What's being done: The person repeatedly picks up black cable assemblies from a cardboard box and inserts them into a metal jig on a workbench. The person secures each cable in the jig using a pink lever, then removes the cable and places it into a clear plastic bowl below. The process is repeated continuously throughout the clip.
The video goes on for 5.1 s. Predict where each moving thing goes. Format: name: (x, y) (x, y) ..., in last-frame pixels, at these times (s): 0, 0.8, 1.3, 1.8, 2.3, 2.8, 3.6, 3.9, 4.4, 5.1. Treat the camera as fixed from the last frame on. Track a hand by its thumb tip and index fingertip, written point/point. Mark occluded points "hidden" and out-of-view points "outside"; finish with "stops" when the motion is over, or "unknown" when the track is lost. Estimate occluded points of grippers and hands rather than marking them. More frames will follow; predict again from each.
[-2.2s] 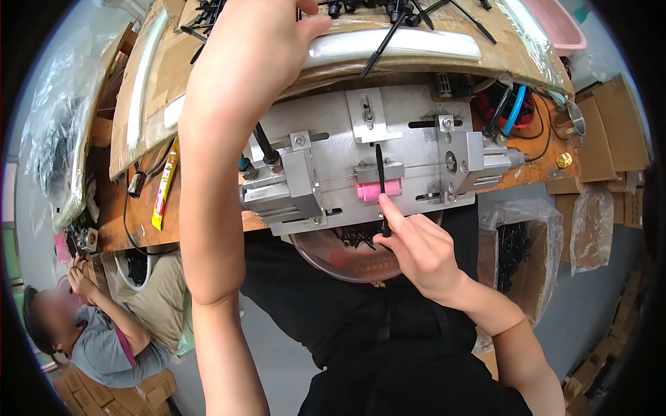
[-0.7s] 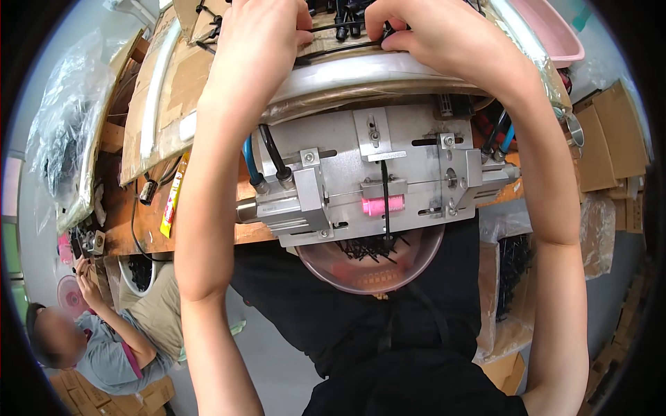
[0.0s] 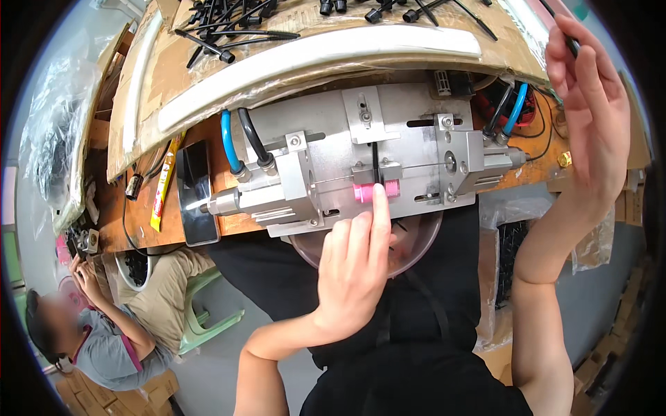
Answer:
black cable assembly: (376, 177) (376, 200) hidden hidden hidden hidden hidden hidden hidden hidden
black cable assembly: (554, 17) (382, 185) (373, 200) hidden hidden hidden hidden hidden hidden hidden
black cable assembly: hidden hidden hidden hidden (282, 109) (385, 175) hidden hidden hidden hidden
black cable assembly: hidden hidden hidden hidden hidden hidden (386, 185) (388, 201) hidden hidden
black cable assembly: hidden hidden hidden hidden hidden hidden (255, 17) (375, 176) (379, 177) hidden
left hand: (380, 239)/(378, 189) (367, 259)/(361, 206) (204, 73)/(206, 50) outside (321, 207)/(307, 127) (377, 239)/(388, 184) (233, 54)/(242, 11) (377, 241)/(376, 187) (382, 239)/(391, 183) (259, 80)/(281, 52)
right hand: (586, 53)/(557, 25) (383, 236)/(384, 191) (431, 104)/(431, 69) outside outside (577, 48)/(560, 16) (407, 222)/(392, 179) outside outside outside

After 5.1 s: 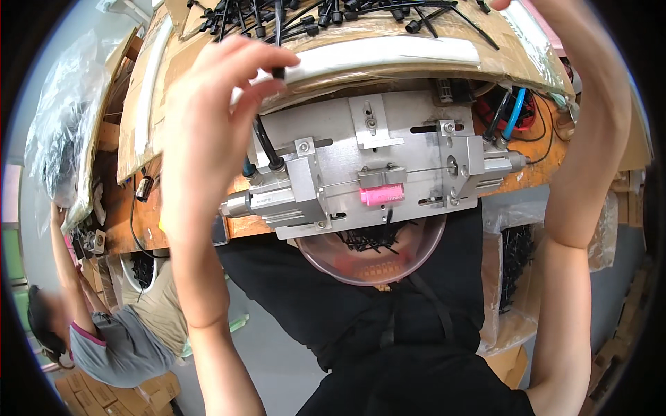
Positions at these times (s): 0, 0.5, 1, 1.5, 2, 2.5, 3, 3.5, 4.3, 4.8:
black cable assembly: (279, 26) (383, 183) (384, 203) hidden hidden hidden hidden hidden hidden hidden
black cable assembly: hidden (568, 35) (431, 197) (387, 184) (391, 188) hidden hidden hidden hidden hidden
black cable assembly: hidden hidden hidden (307, 14) (272, 30) (384, 180) hidden hidden hidden hidden
black cable assembly: hidden hidden hidden hidden hidden hidden hidden (267, 30) (380, 181) hidden
left hand: (266, 89)/(286, 62) (376, 247)/(387, 194) (359, 174)/(372, 117) (312, 52)/(294, 51) (260, 102)/(266, 71) (376, 241)/(386, 187) (277, 30)/(281, 21) (274, 64)/(277, 22) (390, 237)/(388, 180) (264, 58)/(283, 12)
right hand: outside (598, 84)/(575, 50) (434, 230)/(441, 191) (409, 234)/(395, 191) outside outside (392, 240)/(390, 203) (433, 57)/(410, 27) outside outside

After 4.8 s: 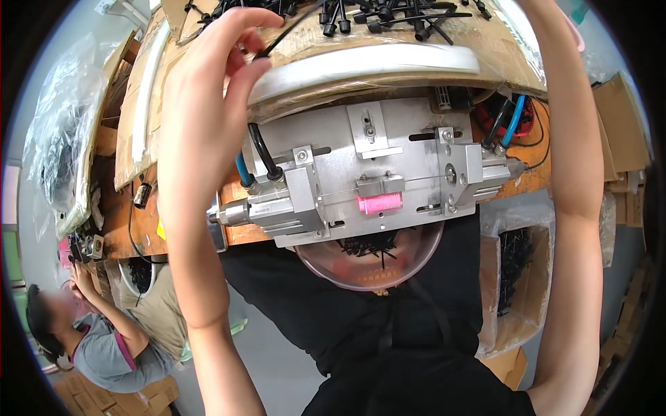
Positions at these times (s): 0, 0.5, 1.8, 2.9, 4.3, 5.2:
black cable assembly: (289, 29) (381, 191) hidden hidden hidden hidden
black cable assembly: hidden (410, 25) (376, 33) (379, 196) hidden hidden
left hand: (258, 66)/(278, 19) (378, 247)/(383, 202) (253, 128)/(277, 79) (375, 33)/(362, 29) (319, 28)/(324, 19) (309, 158)/(343, 79)

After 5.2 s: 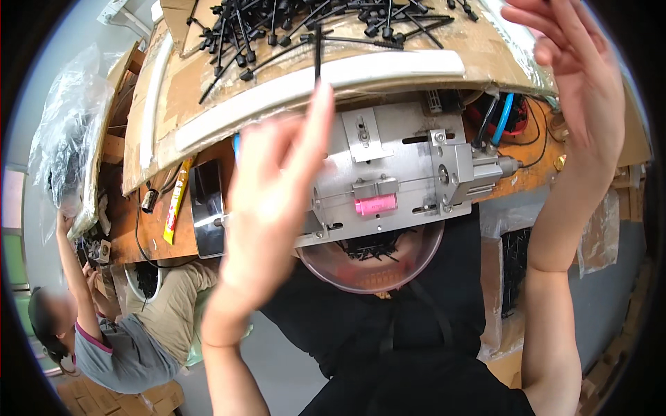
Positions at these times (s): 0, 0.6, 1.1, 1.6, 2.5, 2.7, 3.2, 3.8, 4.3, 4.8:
black cable assembly: (317, 68) (378, 186) hidden hidden hidden hidden hidden hidden hidden hidden
black cable assembly: hidden (552, 48) (378, 204) (369, 204) hidden hidden hidden hidden hidden hidden
black cable assembly: (283, 52) (283, 52) (284, 55) (348, 185) (372, 192) (381, 196) hidden hidden hidden hidden
black cable assembly: (359, 42) (359, 42) (359, 42) (359, 42) (510, 95) (426, 201) (381, 198) hidden hidden hidden
black cable assembly: hidden hidden hidden hidden hidden hidden (296, 61) (374, 194) hidden hidden
left hand: (306, 163)/(332, 90) (378, 244)/(381, 192) (256, 84)/(265, 71) (353, 245)/(350, 197) (380, 246)/(379, 200) (340, 158)/(360, 113) (287, 119)/(308, 43) (378, 249)/(383, 198) (341, 21)/(349, 12) (302, 60)/(302, 46)
right hand: outside (573, 119)/(557, 82) (383, 248)/(380, 213) (355, 97)/(342, 53) (487, 191)/(497, 158) (416, 248)/(423, 208) (383, 251)/(383, 201) (441, 215)/(452, 168) (412, 10)/(399, 3) unknown

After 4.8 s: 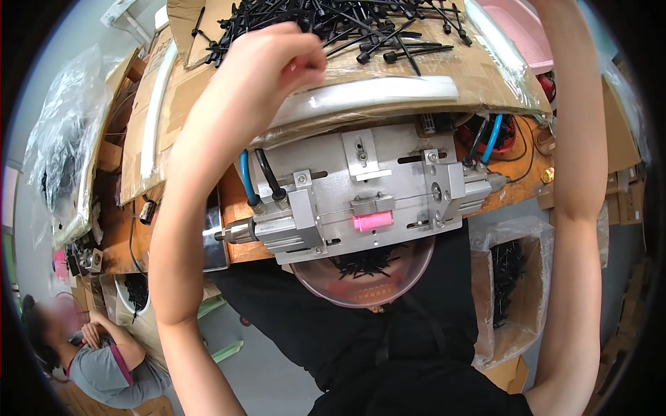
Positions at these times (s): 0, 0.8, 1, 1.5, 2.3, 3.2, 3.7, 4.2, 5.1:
black cable assembly: (335, 40) (381, 206) (382, 212) hidden hidden hidden hidden hidden hidden
black cable assembly: hidden (530, 99) (414, 211) (376, 215) hidden hidden hidden hidden hidden
black cable assembly: hidden hidden hidden (315, 55) (262, 85) (376, 209) (374, 207) hidden hidden
black cable assembly: hidden hidden hidden (352, 86) hidden (524, 113) (428, 203) (375, 215) hidden
black cable assembly: hidden hidden hidden hidden hidden hidden hidden (304, 86) (373, 201)
left hand: (312, 81)/(313, 67) (376, 261)/(386, 212) (338, 175)/(362, 127) (280, 70)/(289, 54) (251, 98)/(257, 84) (376, 257)/(379, 214) (376, 259)/(383, 203) (302, 103)/(315, 77) (378, 241)/(383, 180)

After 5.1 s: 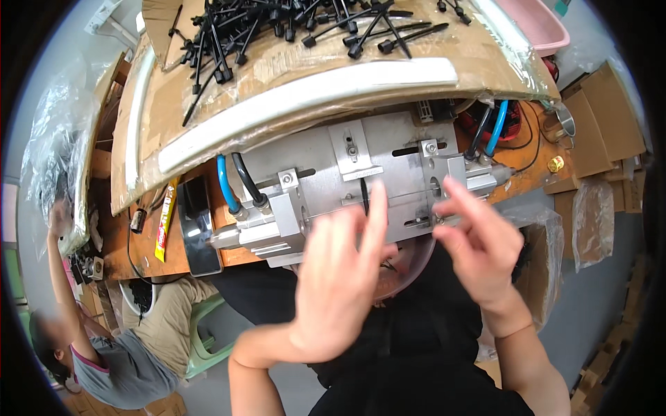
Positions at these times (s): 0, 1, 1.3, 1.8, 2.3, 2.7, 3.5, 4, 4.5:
black cable assembly: hidden hidden (560, 46) (369, 213) (373, 231) hidden hidden hidden hidden
black cable assembly: hidden hidden hidden (247, 38) (337, 192) (368, 206) hidden hidden hidden
black cable assembly: hidden hidden hidden hidden hidden (514, 8) (371, 210) hidden hidden
black cable assembly: hidden hidden (379, 28) (379, 28) (379, 28) (379, 28) (357, 85) (361, 207) (369, 204)
left hand: (372, 242)/(375, 177) (379, 260)/(376, 219) (381, 252)/(385, 211) (232, 64)/(236, 44) (349, 262)/(350, 210) (368, 263)/(373, 213) (292, 124)/(306, 102) (369, 264)/(370, 212) (370, 263)/(375, 207)

